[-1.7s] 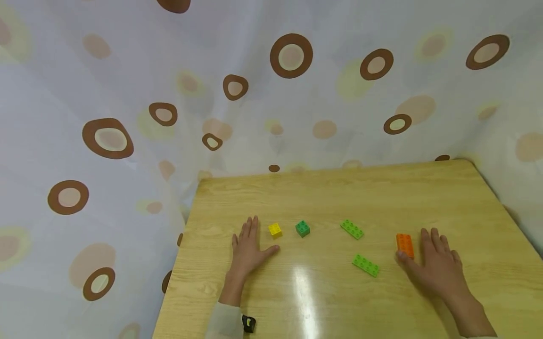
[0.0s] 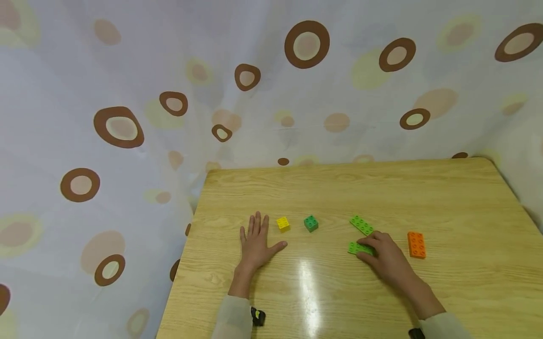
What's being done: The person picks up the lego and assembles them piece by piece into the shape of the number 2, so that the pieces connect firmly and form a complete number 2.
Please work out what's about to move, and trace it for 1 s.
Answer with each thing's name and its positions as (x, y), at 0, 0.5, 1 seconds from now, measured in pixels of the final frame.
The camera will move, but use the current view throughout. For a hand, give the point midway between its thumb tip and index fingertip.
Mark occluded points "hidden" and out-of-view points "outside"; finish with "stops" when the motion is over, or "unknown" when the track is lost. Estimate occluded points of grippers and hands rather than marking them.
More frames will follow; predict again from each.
light green flat lego plate: (360, 249) (334, 240) (334, 240)
right hand: (359, 246) (333, 236) (337, 236)

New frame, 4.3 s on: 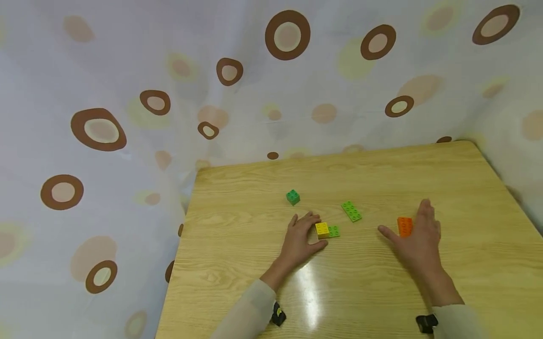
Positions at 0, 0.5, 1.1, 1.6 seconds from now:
orange rectangular lego brick: (406, 227) (406, 227) (409, 228) (389, 222)
right hand: (401, 212) (411, 222) (410, 224) (386, 220)

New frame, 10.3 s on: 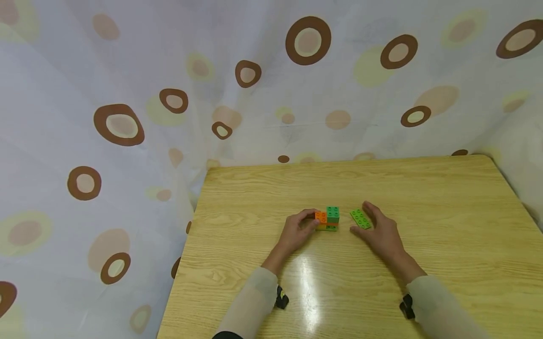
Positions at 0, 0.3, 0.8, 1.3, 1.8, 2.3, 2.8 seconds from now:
light green flat lego plate: (361, 218) (360, 218) (354, 204) (331, 209) (327, 210) stops
right hand: (361, 212) (364, 213) (360, 201) (337, 203) (332, 205) stops

